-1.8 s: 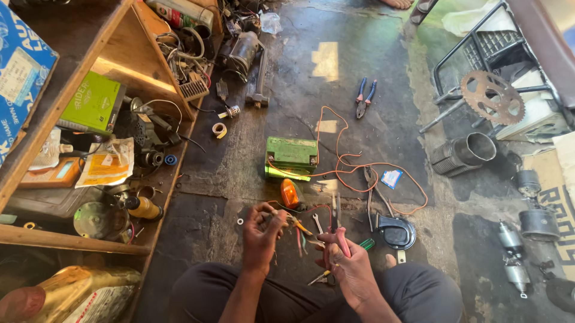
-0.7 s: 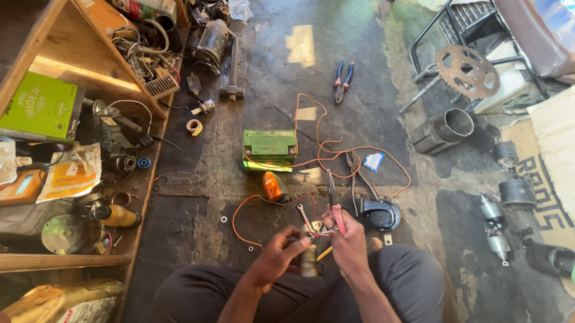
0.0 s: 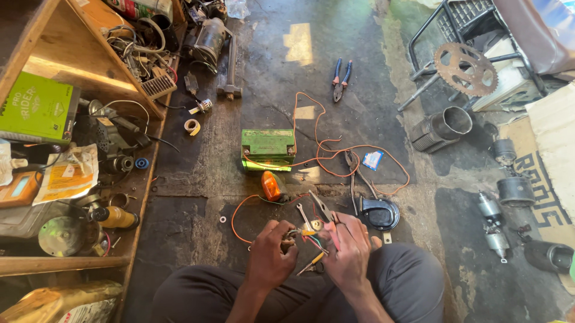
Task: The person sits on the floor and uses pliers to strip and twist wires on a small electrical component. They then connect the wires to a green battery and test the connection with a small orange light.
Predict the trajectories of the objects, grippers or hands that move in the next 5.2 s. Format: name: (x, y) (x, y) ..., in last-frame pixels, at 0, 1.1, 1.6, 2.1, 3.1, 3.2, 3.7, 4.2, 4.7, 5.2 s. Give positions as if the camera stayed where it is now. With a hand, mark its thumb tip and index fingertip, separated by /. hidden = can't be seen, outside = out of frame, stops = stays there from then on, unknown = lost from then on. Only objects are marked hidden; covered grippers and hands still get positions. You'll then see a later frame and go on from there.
red-handled needle-nose pliers: (330, 223) (367, 200) (325, 210) (332, 208) (352, 207) (351, 205) (335, 210) (338, 222) (347, 207) (323, 221)
small metal switch with coloured wires: (288, 240) (264, 228) (267, 228) (279, 234) (285, 237) (281, 236) (279, 236) (269, 224) (274, 244) (293, 253)
left hand: (293, 246)/(290, 235) (281, 240)/(271, 215) (285, 232)/(271, 215) (293, 236)/(281, 221) (299, 250)/(293, 228) (297, 247)/(290, 227) (294, 245)/(288, 225) (285, 230)/(273, 218) (291, 248)/(285, 235) (298, 242)/(303, 251)
right hand: (326, 234)/(328, 226) (368, 216)/(366, 205) (304, 230)/(312, 218) (316, 221)/(313, 216) (332, 215)/(332, 210) (335, 215)/(333, 209) (328, 226)/(328, 221) (322, 227)/(319, 223) (328, 221)/(330, 224) (316, 234)/(314, 232)

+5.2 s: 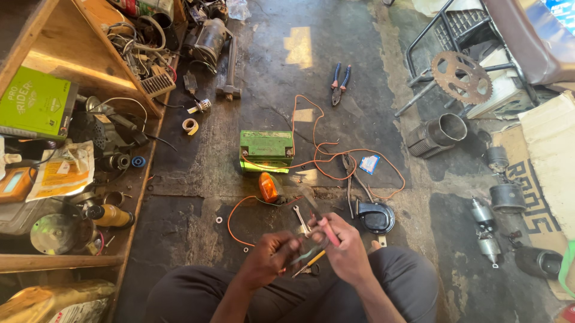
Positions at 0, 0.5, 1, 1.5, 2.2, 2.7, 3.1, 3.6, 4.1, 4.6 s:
red-handled needle-nose pliers: (323, 223) (320, 232) (306, 240) (312, 250) (299, 239) (303, 242) (301, 240) (301, 241) (312, 238) (328, 215)
small metal switch with coloured wires: (292, 254) (276, 243) (249, 230) (249, 237) (229, 244) (279, 255) (277, 253) (277, 251) (267, 247) (286, 256)
left hand: (297, 243)/(302, 252) (285, 235)/(290, 229) (282, 243)/(287, 237) (285, 254)/(293, 246) (275, 240)/(276, 227) (305, 252)/(292, 242) (303, 245)/(269, 254) (303, 244)/(270, 253) (296, 229)/(264, 249) (309, 265)/(275, 260)
right hand: (315, 235)/(313, 233) (319, 242)/(307, 230) (307, 246)/(304, 244) (305, 248)/(311, 242) (306, 253)/(292, 243) (309, 255)/(300, 251) (307, 275)/(305, 260) (306, 278)/(302, 259) (304, 270)/(297, 236) (314, 232)/(309, 224)

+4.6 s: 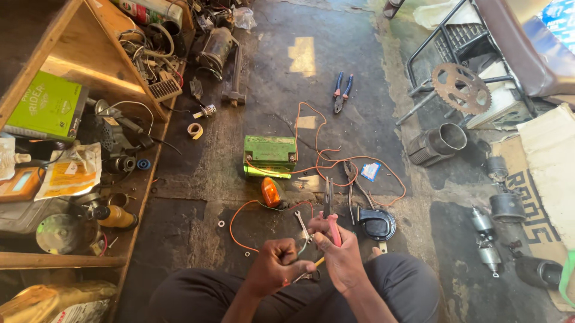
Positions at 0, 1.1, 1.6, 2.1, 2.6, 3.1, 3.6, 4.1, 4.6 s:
red-handled needle-nose pliers: (331, 219) (308, 241) (301, 247) (300, 244) (303, 243) (303, 243) (306, 246) (312, 248) (307, 245)
small metal switch with coloured wires: (289, 258) (272, 246) (250, 240) (243, 233) (244, 231) (251, 240) (290, 264) (299, 264) (288, 258)
left hand: (312, 268)/(279, 262) (287, 238)/(288, 237) (283, 241)/(280, 244) (285, 247)/(282, 244) (283, 245)/(286, 235) (285, 239)/(284, 235) (310, 261)/(288, 248) (320, 259)/(313, 241) (303, 251)/(279, 258)
right hand: (317, 235)/(313, 228) (311, 268)/(295, 253) (315, 279)/(298, 268) (307, 274)/(290, 258) (316, 271)/(299, 261) (314, 261)/(299, 243) (310, 266)/(307, 271) (311, 258)/(318, 271) (314, 278)/(315, 266)

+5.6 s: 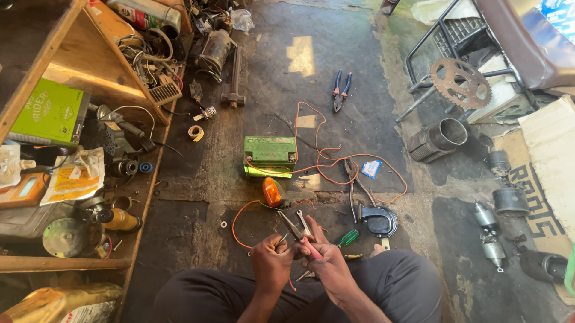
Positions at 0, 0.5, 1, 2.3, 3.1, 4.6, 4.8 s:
red-handled needle-nose pliers: (304, 240) (324, 227) (304, 244) (328, 225) (322, 239) stops
small metal switch with coloured wires: (282, 252) (275, 254) (280, 245) (294, 255) (283, 249) (279, 256) (282, 258)
left hand: (305, 243)/(274, 257) (283, 224)/(266, 245) (253, 216)/(271, 234) (293, 248)/(293, 243) (293, 236)/(292, 233) (295, 238)/(295, 232) (299, 244)/(304, 238)
right hand: (306, 265)/(306, 262) (317, 260)/(311, 241) (280, 264)/(289, 244) (304, 249)/(312, 223) (306, 255)/(310, 251) (332, 252)/(319, 244) (327, 250)/(316, 240)

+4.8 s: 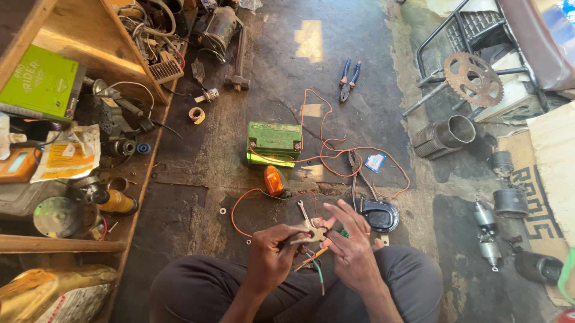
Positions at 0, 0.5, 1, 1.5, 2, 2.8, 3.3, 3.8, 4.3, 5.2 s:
red-handled needle-nose pliers: (325, 235) (326, 248) (327, 245) (328, 241) (314, 242) (317, 238) (320, 227) (311, 231) (312, 233) (330, 222)
small metal switch with coloured wires: (286, 249) (288, 259) (288, 259) (285, 242) (264, 227) (294, 248) (289, 244) (290, 240) (290, 241) (304, 249)
left hand: (303, 236)/(309, 230) (304, 254)/(316, 242) (306, 254)/(316, 241) (305, 248)/(310, 240) (295, 240)/(294, 226) (317, 247)/(303, 243) (309, 228)/(284, 240) (316, 243)/(288, 238) (316, 237)/(293, 243) (329, 260)/(322, 250)
right hand: (330, 243)/(320, 232) (322, 238)/(325, 230) (316, 240)/(322, 226) (322, 245)/(324, 238) (321, 252)/(309, 238) (323, 262)/(320, 259) (308, 252)/(306, 227) (322, 275)/(299, 233) (314, 249)/(309, 249) (316, 238)/(313, 234)

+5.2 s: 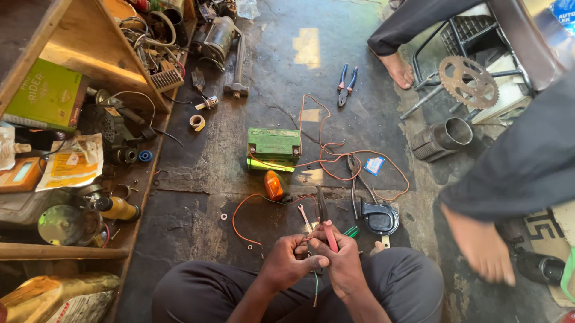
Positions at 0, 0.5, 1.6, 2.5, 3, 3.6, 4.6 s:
red-handled needle-nose pliers: (326, 225) (326, 228) (306, 254) (314, 254) (304, 241) (338, 228) (332, 232)
small metal switch with coloured wires: (301, 253) (300, 249) (267, 215) (276, 217) (282, 236) (275, 226) (304, 279)
left hand: (325, 263)/(318, 254) (315, 248)/(319, 234) (276, 220)/(259, 217) (290, 229)/(288, 228) (301, 247)/(292, 238) (277, 226)/(271, 235) (299, 254)/(308, 266)
right hand: (312, 241)/(310, 238) (313, 245)/(312, 236) (310, 279)/(300, 273) (307, 264)/(306, 273) (309, 281)/(309, 275) (344, 271)/(329, 241) (320, 252)/(314, 237)

